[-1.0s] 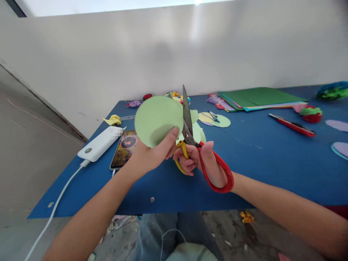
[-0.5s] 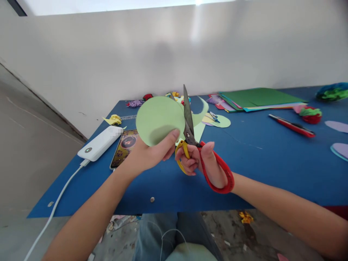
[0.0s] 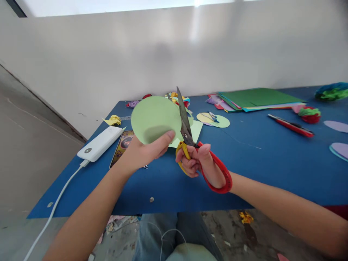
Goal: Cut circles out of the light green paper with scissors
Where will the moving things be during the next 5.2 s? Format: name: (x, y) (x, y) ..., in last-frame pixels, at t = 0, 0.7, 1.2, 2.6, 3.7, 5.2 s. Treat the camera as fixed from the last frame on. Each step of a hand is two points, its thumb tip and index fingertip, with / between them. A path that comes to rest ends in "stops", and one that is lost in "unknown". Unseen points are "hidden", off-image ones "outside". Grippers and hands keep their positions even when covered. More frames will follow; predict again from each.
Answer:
red and yellow handled scissors: (189, 140) (183, 140) (185, 141) (188, 143) (189, 143) (211, 124)
light green paper circle: (156, 121) (145, 114) (155, 121) (157, 124) (159, 125) (169, 127)
curved light green paper offcut: (190, 116) (179, 99) (172, 93) hidden hidden hidden
left hand: (176, 131)/(163, 148) (164, 119)/(157, 129) (176, 123)/(169, 142) (182, 124)/(177, 139) (180, 127)/(176, 141) (187, 138)/(179, 150)
right hand: (200, 142)/(180, 162) (193, 143)/(179, 164) (203, 153)/(169, 166) (204, 144)/(169, 163) (205, 143)/(172, 163) (193, 133)/(189, 140)

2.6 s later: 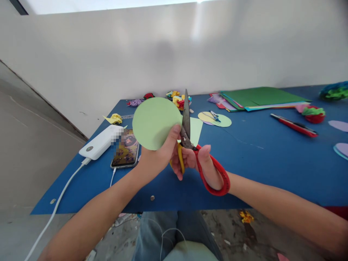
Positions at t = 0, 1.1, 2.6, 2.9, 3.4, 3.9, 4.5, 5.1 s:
red and yellow handled scissors: (188, 143) (189, 142) (212, 124) (212, 116) (246, 106) (234, 112) (230, 113) (231, 112)
light green paper circle: (157, 123) (160, 124) (169, 126) (188, 124) (236, 115) (228, 117) stops
left hand: (182, 123)/(177, 139) (181, 127)/(177, 140) (187, 138)/(180, 150) (193, 151)/(186, 156) (182, 139)/(177, 145) (207, 126)/(203, 120) (210, 127)/(209, 120) (210, 123)/(207, 118)
right hand: (205, 144)/(169, 162) (205, 143)/(172, 163) (193, 133)/(189, 139) (195, 119)/(202, 128) (243, 112)/(244, 114) (233, 116)/(233, 118) (227, 115)/(227, 118) (227, 117)/(227, 120)

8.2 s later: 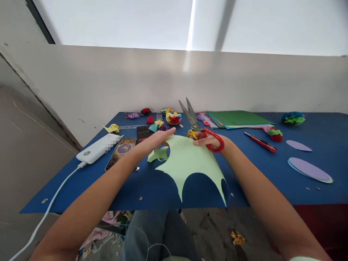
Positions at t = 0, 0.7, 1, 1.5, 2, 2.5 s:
red and yellow handled scissors: (197, 130) (221, 111) (196, 123) (189, 129) (184, 134) (185, 133)
light green paper sheet with cutouts: (188, 159) (164, 118) (150, 99) (152, 94) (166, 97) (167, 103)
left hand: (176, 127)/(177, 143) (156, 119)/(156, 123) (142, 111)/(144, 114) (145, 111)/(146, 120) (159, 116)/(156, 126) (158, 119)/(157, 124)
right hand: (194, 143)/(191, 142) (226, 107)/(212, 121) (196, 125)/(193, 134) (194, 129)/(183, 140) (193, 135)/(181, 147) (196, 130)/(184, 146)

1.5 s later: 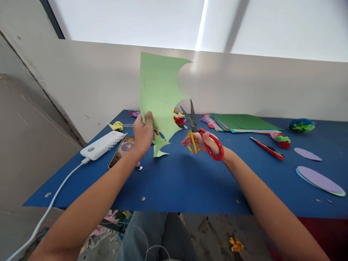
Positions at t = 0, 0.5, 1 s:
red and yellow handled scissors: (195, 130) (190, 136) (192, 135)
light green paper sheet with cutouts: (160, 93) (175, 96) (175, 103)
left hand: (152, 110)/(152, 119) (165, 116)/(161, 126) (164, 118)/(163, 123)
right hand: (201, 131)/(188, 142) (201, 138)/(186, 149) (204, 133)/(189, 148)

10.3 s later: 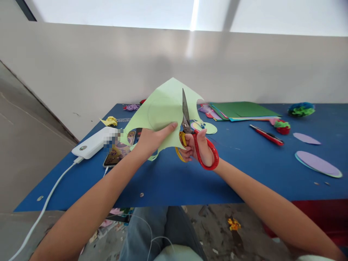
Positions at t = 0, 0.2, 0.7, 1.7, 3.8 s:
red and yellow handled scissors: (188, 129) (189, 129) (188, 129) (188, 128) (183, 137)
light green paper sheet with cutouts: (164, 111) (162, 112) (159, 110) (172, 104) (158, 120)
left hand: (178, 122)/(174, 113) (178, 122)/(173, 110) (174, 122)/(170, 109) (179, 140)/(178, 135) (177, 122)/(183, 130)
right hand: (205, 126)/(184, 146) (205, 126)/(183, 146) (203, 129)/(182, 147) (193, 127)/(183, 142) (199, 135)/(176, 158)

